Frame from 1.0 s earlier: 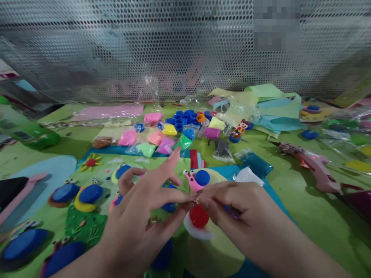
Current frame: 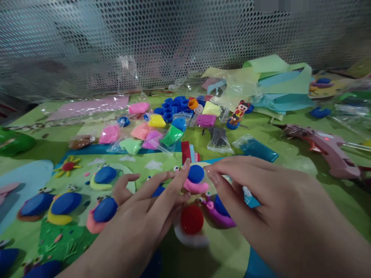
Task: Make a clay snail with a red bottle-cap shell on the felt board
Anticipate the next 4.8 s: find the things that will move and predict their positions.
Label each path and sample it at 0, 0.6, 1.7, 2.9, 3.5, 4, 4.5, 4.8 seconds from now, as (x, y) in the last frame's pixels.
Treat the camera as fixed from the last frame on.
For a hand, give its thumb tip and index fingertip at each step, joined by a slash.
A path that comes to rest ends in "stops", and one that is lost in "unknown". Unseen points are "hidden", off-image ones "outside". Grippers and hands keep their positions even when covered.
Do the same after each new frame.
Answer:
left hand: (175, 202)/(192, 168) (159, 209)/(184, 172) (159, 215)/(192, 183) unknown
right hand: (217, 177)/(210, 186) (217, 177)/(210, 182) (218, 175)/(210, 183) (243, 175)/(242, 162) (235, 150)/(238, 143) (183, 119)/(184, 109) (118, 159)/(119, 140) (113, 146)/(117, 137)

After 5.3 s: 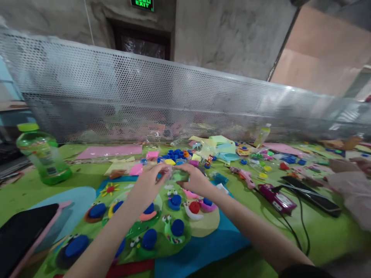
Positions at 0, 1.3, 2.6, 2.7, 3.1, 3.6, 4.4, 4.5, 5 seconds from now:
small clear bag of light green clay: (178, 177) (185, 181) (186, 187) (187, 186) (194, 178) stops
left hand: (167, 171)/(170, 167) (187, 179)/(182, 183) (184, 187)/(185, 189) (184, 185)/(185, 186) (180, 172)/(178, 173) (181, 174)/(180, 181) (187, 188)/(190, 189) (187, 188)/(189, 189) (188, 193)/(187, 192)
right hand: (178, 183)/(173, 167) (192, 187)/(185, 169) (190, 195)/(183, 176) (190, 193)/(184, 175) (195, 177)/(192, 170) (193, 181)/(191, 176) stops

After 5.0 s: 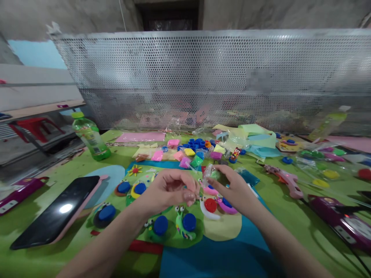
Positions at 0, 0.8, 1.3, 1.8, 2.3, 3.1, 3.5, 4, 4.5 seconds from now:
small clear bag of light green clay: (212, 175) (212, 175) (212, 176) (211, 176) (211, 175) (213, 175) (219, 169) (229, 161) (230, 161)
left hand: (194, 194)/(194, 193) (197, 200)/(199, 197) (192, 181)/(198, 193) (197, 189)/(200, 188) (196, 187)/(199, 191) (198, 193)/(202, 191) (199, 181)/(203, 185) (202, 189)/(204, 191) (202, 190)/(205, 194)
right hand: (208, 177)/(208, 170) (208, 178)/(208, 171) (207, 178)/(208, 171) (207, 179)/(208, 171) (207, 180)/(207, 172) (208, 179)/(208, 171) (214, 171)/(215, 165) (225, 163)/(225, 158) (226, 162)/(228, 156)

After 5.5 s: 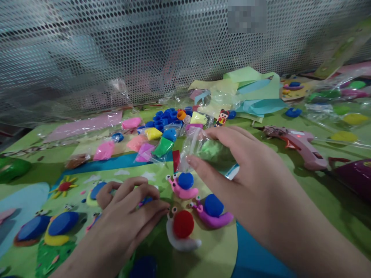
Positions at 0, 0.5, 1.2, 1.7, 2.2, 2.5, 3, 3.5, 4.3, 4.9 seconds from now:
small clear bag of light green clay: (206, 150) (205, 150) (206, 150) (205, 148) (160, 206) (143, 225) (137, 226) (134, 237) (142, 221) (163, 194)
left hand: (161, 208)/(168, 207) (158, 206)/(168, 204) (146, 220)/(169, 209) (145, 218)/(169, 209) (124, 231)/(136, 239) (100, 248)/(107, 252) (109, 270)/(110, 200) (87, 261)/(106, 268) (115, 243)/(126, 249) unknown
right hand: (193, 156)/(199, 137) (193, 156)/(199, 138) (193, 155)/(200, 137) (193, 154)/(199, 139) (153, 222)/(156, 192) (147, 234)/(140, 201) (145, 229)/(138, 217) (145, 226)/(123, 207) (143, 234)/(118, 209) (156, 205)/(160, 187)

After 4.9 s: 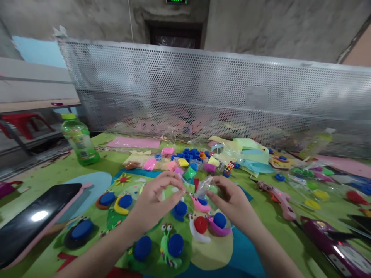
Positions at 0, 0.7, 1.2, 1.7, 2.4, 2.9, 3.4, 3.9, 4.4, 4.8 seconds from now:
small clear bag of light green clay: (209, 188) (218, 189) (220, 185) (222, 190) (225, 184) (227, 182) (226, 182) (226, 183) stops
left hand: (183, 191)/(186, 191) (189, 195)/(191, 193) (190, 193)/(185, 194) (187, 185)/(185, 196) (199, 207)/(195, 207) (196, 209)/(200, 212) (196, 208)/(204, 212) (190, 204)/(200, 207) (188, 207)/(199, 211) (187, 203)/(200, 199)
right hand: (208, 189)/(206, 186) (207, 188)/(203, 194) (207, 187)/(206, 189) (222, 169)/(212, 180) (225, 171)/(231, 186) stops

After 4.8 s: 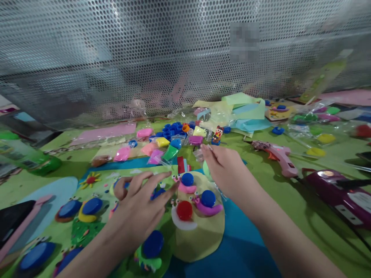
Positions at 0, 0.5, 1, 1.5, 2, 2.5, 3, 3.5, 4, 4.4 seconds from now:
small clear bag of light green clay: (205, 164) (175, 211) (167, 219) (160, 219) (162, 211) (171, 216) (162, 218) (160, 208) (154, 194) hidden
left hand: (158, 197)/(177, 187) (157, 191)/(156, 201) (156, 203)/(147, 213) (146, 200)/(147, 211) (153, 204)/(160, 206) (162, 218)/(164, 217) (156, 225)/(156, 221) (151, 216)/(159, 213) (148, 205)/(148, 195) (157, 210)/(158, 215)
right hand: (201, 146)/(213, 165) (165, 185)/(171, 196) (162, 194)/(168, 199) (156, 196)/(165, 199) (161, 192)/(163, 197) (163, 199)/(167, 195) (162, 203)/(165, 199) (150, 218)/(174, 211) unknown

